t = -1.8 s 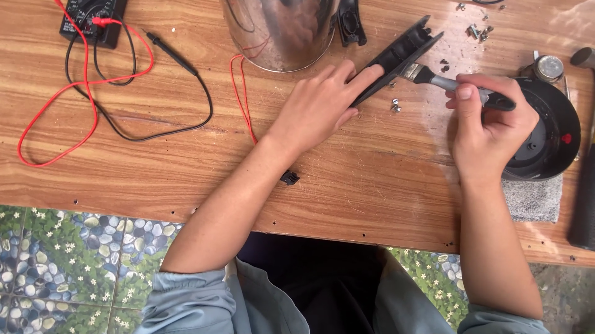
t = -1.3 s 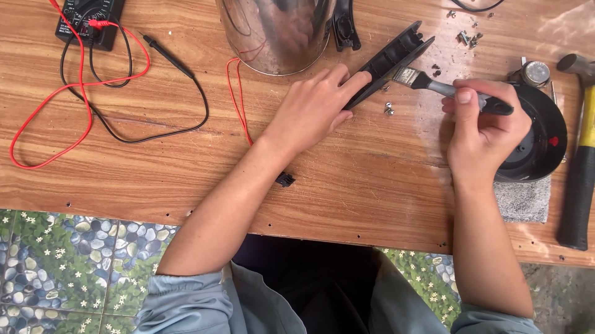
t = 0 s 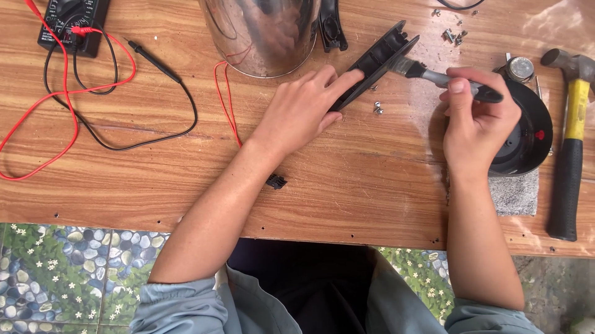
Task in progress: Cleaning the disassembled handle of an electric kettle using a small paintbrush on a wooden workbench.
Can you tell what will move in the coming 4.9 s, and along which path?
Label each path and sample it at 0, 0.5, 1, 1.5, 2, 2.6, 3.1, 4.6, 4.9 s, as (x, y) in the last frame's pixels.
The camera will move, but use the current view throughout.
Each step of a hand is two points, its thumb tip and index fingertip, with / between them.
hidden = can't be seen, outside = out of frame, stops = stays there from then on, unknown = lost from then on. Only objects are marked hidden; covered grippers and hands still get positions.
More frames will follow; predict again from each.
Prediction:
small paintbrush with gray and black handle: (437, 78) (424, 80) (411, 91) (425, 79) (413, 92) (438, 69) (417, 84) (406, 93) (425, 81)
left hand: (337, 120)/(358, 73) (342, 122)/(347, 79) (334, 120)/(345, 75) (333, 121)/(344, 75) (333, 121)/(343, 77) stops
right hand: (460, 76)/(455, 75) (446, 77)/(436, 74) (432, 89)/(419, 82) (443, 85)/(434, 75) (435, 86)/(424, 82) (450, 79)/(450, 68) (416, 95)/(428, 90) (411, 102)/(422, 100) (432, 87)/(441, 88)

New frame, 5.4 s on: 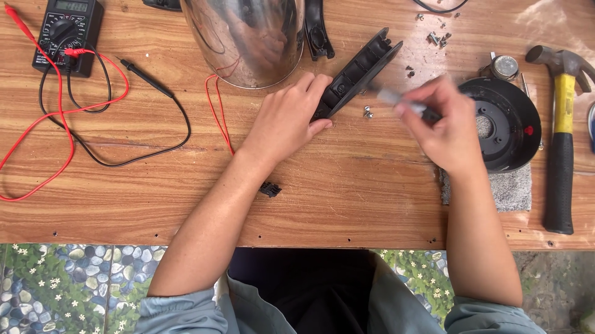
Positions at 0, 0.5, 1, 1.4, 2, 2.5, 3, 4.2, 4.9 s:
small paintbrush with gray and black handle: (393, 97) (397, 100) (406, 93) (425, 82) (415, 88) (418, 86) (418, 86) (384, 102) (363, 105)
right hand: (399, 107)/(406, 100) (403, 108)/(411, 110) (409, 102)/(416, 104) (429, 86)/(439, 86) (416, 96)/(429, 97) (422, 95)/(434, 88) (425, 94)/(436, 89) (388, 114)/(399, 105) (373, 123)/(378, 112)

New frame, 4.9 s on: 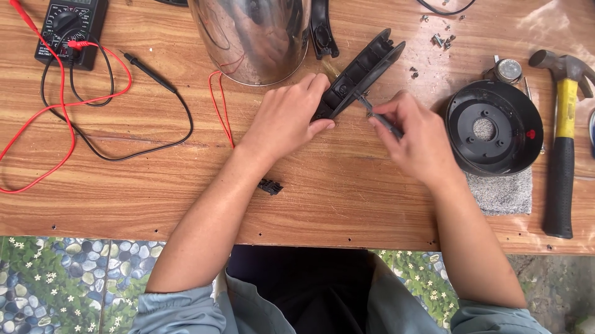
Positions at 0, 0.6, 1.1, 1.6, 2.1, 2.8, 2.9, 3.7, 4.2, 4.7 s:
small paintbrush with gray and black handle: (366, 105) (402, 88) (401, 89) (389, 98) (397, 93) (415, 84) (401, 91) (364, 114) (363, 115) (380, 101)
right hand: (376, 123)/(381, 112) (404, 103)/(414, 95) (405, 103)/(415, 95) (394, 112)/(403, 104) (403, 105)/(413, 98) (415, 97)/(426, 90) (405, 102)/(415, 94) (368, 131)/(377, 125) (362, 127)/(362, 116) (382, 115)/(379, 106)

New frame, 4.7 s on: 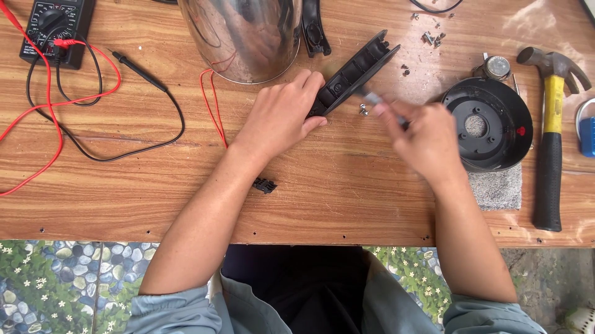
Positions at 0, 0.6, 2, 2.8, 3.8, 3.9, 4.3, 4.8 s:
small paintbrush with gray and black handle: (374, 99) (360, 112) (388, 90) (397, 86) (408, 82) (392, 91) (407, 80) (409, 83)
right hand: (376, 113)/(373, 104) (364, 122)/(363, 114) (392, 107)/(393, 96) (401, 103)/(398, 91) (419, 97)/(414, 89) (394, 106)/(390, 96) (413, 98)/(410, 90) (413, 94)/(416, 85)

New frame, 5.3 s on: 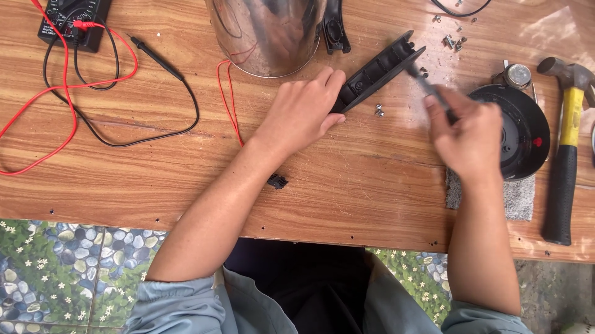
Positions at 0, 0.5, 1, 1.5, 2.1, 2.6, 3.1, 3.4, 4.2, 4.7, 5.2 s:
small paintbrush with gray and black handle: (426, 84) (429, 84) (404, 103) (395, 111) (429, 86) (397, 94) (409, 91) (440, 76) (427, 86) (457, 75) (424, 87)
right hand: (428, 99)/(431, 86) (434, 97)/(432, 86) (414, 121)/(404, 109) (406, 127)/(398, 119) (433, 99)/(429, 88) (409, 103)/(405, 108) (425, 105)/(419, 90) (469, 78)/(457, 75) (451, 92)/(448, 84) (499, 79)/(494, 79) (459, 87)/(455, 85)

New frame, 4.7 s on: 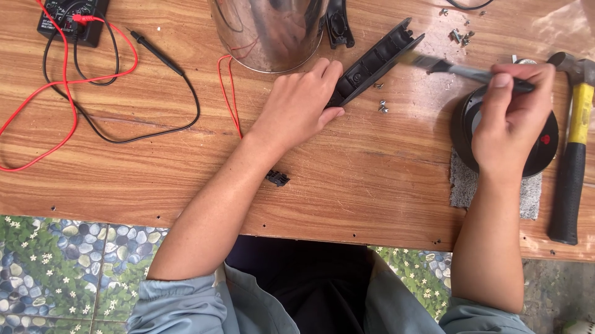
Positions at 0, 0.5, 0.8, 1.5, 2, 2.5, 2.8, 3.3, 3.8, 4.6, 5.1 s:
small paintbrush with gray and black handle: (464, 71) (429, 83) (440, 69) (433, 72) (427, 85) (412, 91) (428, 79) (436, 80) (430, 78) (442, 78) (427, 83)
right hand: (507, 74)/(503, 74) (465, 82)/(461, 81) (448, 85)/(462, 79) (443, 85)/(461, 83) (446, 93)/(461, 90) (433, 97)/(447, 94) (444, 88)/(459, 87) (453, 87)/(469, 86) (447, 83)/(461, 84) (456, 88)/(473, 91) (448, 88)/(459, 86)

